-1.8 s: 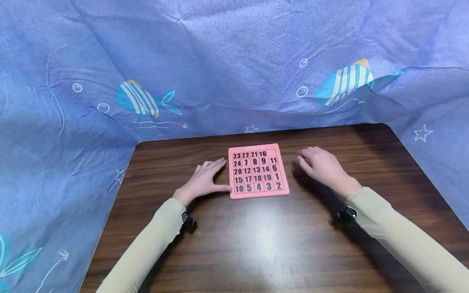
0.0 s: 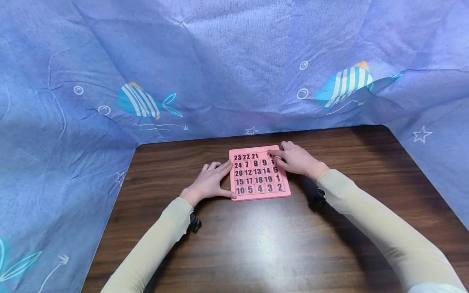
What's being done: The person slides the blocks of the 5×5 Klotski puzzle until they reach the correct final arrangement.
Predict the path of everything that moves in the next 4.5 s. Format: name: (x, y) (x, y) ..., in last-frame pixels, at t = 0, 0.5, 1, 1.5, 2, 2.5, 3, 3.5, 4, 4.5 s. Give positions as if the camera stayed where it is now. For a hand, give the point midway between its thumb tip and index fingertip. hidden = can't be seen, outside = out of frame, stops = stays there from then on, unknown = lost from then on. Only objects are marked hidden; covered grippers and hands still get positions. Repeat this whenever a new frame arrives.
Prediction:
right hand: (273, 156) (258, 161) (267, 160) (253, 161) (253, 162) (257, 162) (242, 163) (247, 163) (249, 165) (243, 171)

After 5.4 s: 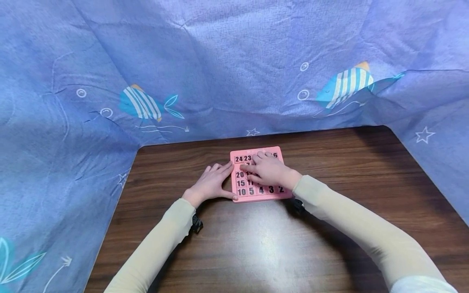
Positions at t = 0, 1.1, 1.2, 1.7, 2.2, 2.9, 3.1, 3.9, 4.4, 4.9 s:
pink tile numbered 15: (241, 184) (241, 184) (241, 184) (241, 183) (240, 181) (240, 175) stops
pink tile numbered 10: (242, 193) (242, 193) (242, 193) (242, 193) (242, 193) (242, 193) (242, 193) (242, 188) (241, 183) (241, 183)
right hand: (244, 173) (245, 173) (245, 172) (246, 187) (247, 188) (246, 181) (246, 186) (248, 195) (247, 189) (257, 196)

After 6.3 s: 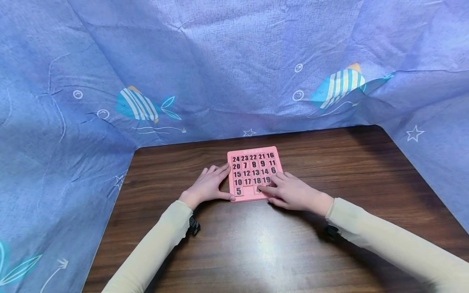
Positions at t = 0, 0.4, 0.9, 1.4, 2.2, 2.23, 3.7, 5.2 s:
pink tile numbered 4: (259, 190) (255, 190) (249, 191) stops
pink tile numbered 3: hidden hidden hidden (268, 189) (259, 190) stops
right hand: (263, 195) (261, 197) (254, 197) (272, 196) (265, 199) (265, 199) (279, 197) (283, 193)

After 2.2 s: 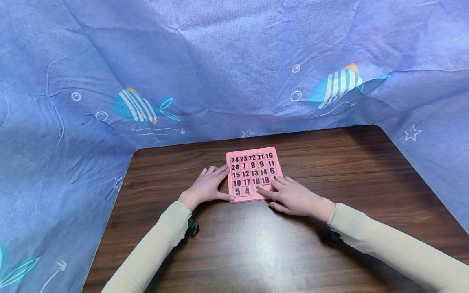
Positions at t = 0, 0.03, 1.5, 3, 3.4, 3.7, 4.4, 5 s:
pink tile numbered 1: (275, 178) (275, 178) (275, 178) (277, 187) stops
right hand: (264, 199) (263, 199) (277, 197) (281, 194) (280, 185) (277, 176) (278, 184) (277, 175)

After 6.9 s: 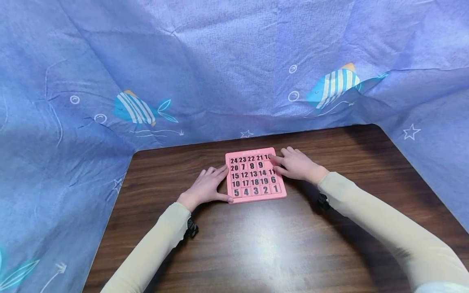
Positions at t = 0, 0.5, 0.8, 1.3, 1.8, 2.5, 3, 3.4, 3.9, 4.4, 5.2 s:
right hand: (272, 163) (273, 169) (274, 171) (261, 166) (270, 165) (253, 165) (256, 166) (261, 165) (249, 165) (246, 167) (251, 165)

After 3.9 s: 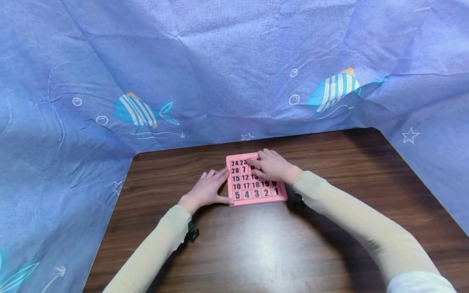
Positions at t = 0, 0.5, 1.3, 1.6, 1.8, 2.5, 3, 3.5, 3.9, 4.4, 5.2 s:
right hand: (249, 167) (247, 169) (252, 167) (242, 169) (237, 170) (235, 171) (239, 169) (243, 171) (238, 176) (236, 170) (240, 185)

